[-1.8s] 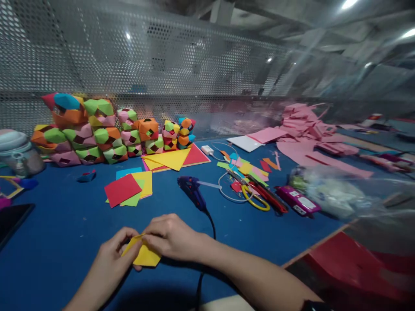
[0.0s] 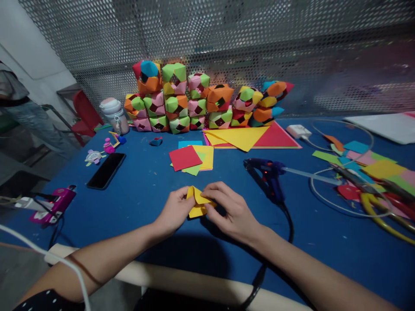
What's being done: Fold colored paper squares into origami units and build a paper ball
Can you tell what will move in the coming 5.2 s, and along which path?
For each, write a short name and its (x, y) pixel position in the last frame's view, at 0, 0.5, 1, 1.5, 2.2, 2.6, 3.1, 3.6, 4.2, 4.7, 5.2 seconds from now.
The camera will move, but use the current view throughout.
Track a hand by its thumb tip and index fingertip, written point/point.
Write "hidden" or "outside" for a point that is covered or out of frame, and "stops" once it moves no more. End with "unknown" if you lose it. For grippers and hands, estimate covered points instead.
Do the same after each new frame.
right hand: (208, 203)/(200, 198) (208, 196)/(203, 196) (208, 196)/(203, 196) (210, 195)/(206, 198) (210, 194)/(206, 199) (210, 194)/(208, 200) (212, 193)/(210, 200) (205, 198)/(205, 202) (205, 198)/(205, 204) (210, 194)/(203, 202) (204, 198)/(214, 210)

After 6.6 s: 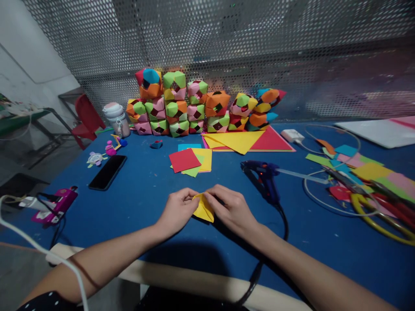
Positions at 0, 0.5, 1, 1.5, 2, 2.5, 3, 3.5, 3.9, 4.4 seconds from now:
yellow folded origami unit: (203, 208) (205, 208) (198, 206) (198, 204) (198, 203) (199, 204) (199, 200) (196, 199) (197, 202) (214, 179)
left hand: (202, 199)/(202, 199) (205, 201)/(203, 203) (203, 199)/(195, 200) (203, 198)/(195, 198) (200, 193)/(197, 199) (197, 190)/(200, 191) (202, 196)/(198, 189) (198, 199)/(196, 194) (198, 200)/(198, 198) (185, 179)/(187, 175)
right hand: (207, 194)/(204, 201) (209, 193)/(205, 198) (205, 197)/(206, 204) (206, 196)/(205, 203) (205, 195)/(204, 200) (206, 195)/(206, 203) (208, 193)/(208, 201) (207, 196)/(209, 204) (206, 197)/(205, 202) (227, 178)/(220, 178)

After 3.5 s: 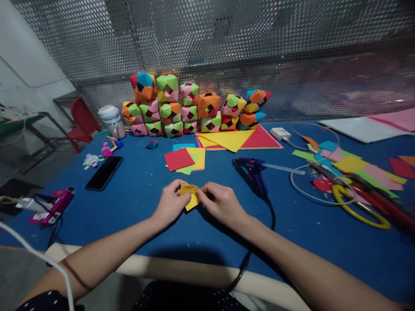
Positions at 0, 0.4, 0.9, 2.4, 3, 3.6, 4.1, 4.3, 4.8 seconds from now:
yellow folded origami unit: (191, 196) (191, 199) (208, 177) (189, 161) (166, 157) stops
red paper square: (179, 159) (179, 159) (179, 158) (190, 187) (193, 193) (192, 193) (199, 191) (197, 189) (207, 194)
left hand: (191, 195)/(190, 191) (191, 197)/(191, 194) (179, 177)/(181, 174) (179, 196)/(184, 197) (180, 201)/(185, 200) (178, 188)/(184, 188) (181, 187)/(187, 186) (179, 187)/(185, 187) (179, 182)/(183, 182)
right hand: (200, 191)/(202, 199) (199, 193)/(198, 198) (218, 175)/(212, 176) (197, 170)/(191, 163) (176, 167)/(168, 160) (204, 207)/(199, 192) (204, 215)/(198, 182) (208, 196)/(204, 172) (217, 177)/(220, 181)

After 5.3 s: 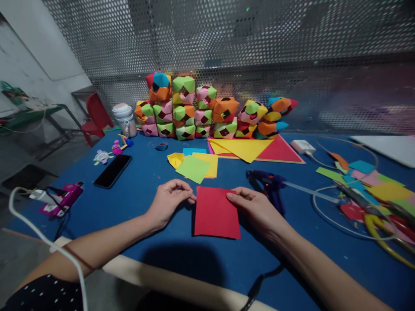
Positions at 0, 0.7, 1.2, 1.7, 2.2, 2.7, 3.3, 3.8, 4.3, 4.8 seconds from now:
red paper square: (217, 213) (212, 209) (206, 208) (214, 214) (210, 219) (205, 220) stops
left hand: (193, 192)/(190, 191) (200, 196)/(199, 198) (195, 191)/(194, 184) (199, 205)/(203, 190) (192, 201)/(201, 200) (192, 203)/(194, 207) stops
right hand: (227, 194)/(230, 198) (227, 195)/(227, 199) (215, 229)/(206, 228) (220, 201)/(219, 194) (222, 213)/(219, 218) (215, 230)/(212, 230) (217, 232)/(215, 235) (218, 234)/(215, 235) (217, 236)/(214, 237) (218, 239)/(215, 240)

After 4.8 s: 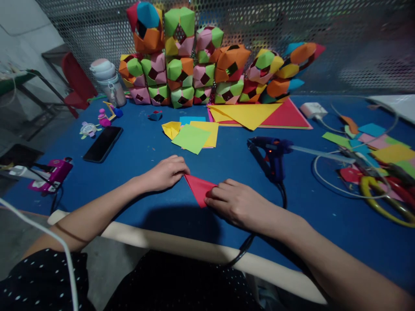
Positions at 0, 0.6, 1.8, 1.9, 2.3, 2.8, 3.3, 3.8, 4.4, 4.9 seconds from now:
red paper square: (202, 189) (205, 193) (206, 192) (207, 192) (207, 188) (207, 192) (210, 167) (203, 174) (203, 184) (205, 188)
left hand: (184, 173)/(189, 177) (200, 187)/(200, 189) (196, 193)/(196, 194) (196, 192)/(194, 194) (193, 183)/(188, 179) (198, 184)/(200, 177) (199, 174)/(194, 174) (202, 169)/(202, 175) (199, 166)/(197, 175) (197, 162)/(196, 168)
right hand: (212, 205)/(209, 206) (213, 208)/(212, 210) (223, 201)/(221, 205) (227, 200)/(228, 206) (236, 186)/(235, 194) (221, 185)/(221, 188) (221, 169)/(220, 169) (213, 178)/(215, 186) (214, 176)/(216, 189) (215, 177)/(217, 191)

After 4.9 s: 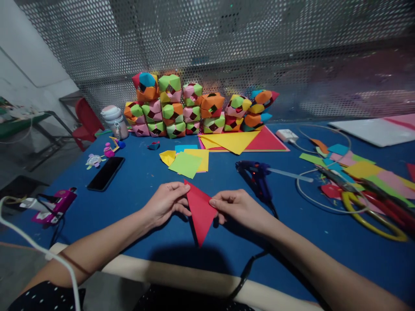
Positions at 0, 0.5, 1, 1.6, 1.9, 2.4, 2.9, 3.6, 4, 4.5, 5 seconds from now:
red paper square: (201, 212) (199, 202) (205, 194) (202, 202) (199, 203) (202, 210) (206, 210) (203, 209) (203, 203) (210, 213) (209, 220)
left hand: (192, 187)/(192, 193) (190, 185)/(189, 190) (207, 216)/(197, 212) (203, 203)/(205, 206) (197, 193)/(198, 195) (190, 186)/(192, 182) (191, 191)/(190, 194) (192, 203)/(190, 196) (195, 204)/(194, 198) (190, 208)/(193, 210) (188, 209)/(192, 212)
right hand: (209, 200)/(213, 214) (210, 193)/(213, 206) (213, 188)/(214, 195) (209, 194)/(212, 206) (208, 197)/(209, 206) (208, 199)/(216, 209) (209, 204)/(222, 216) (214, 185)/(222, 199) (211, 196)/(216, 199) (217, 203)/(210, 196) (217, 214)/(213, 214)

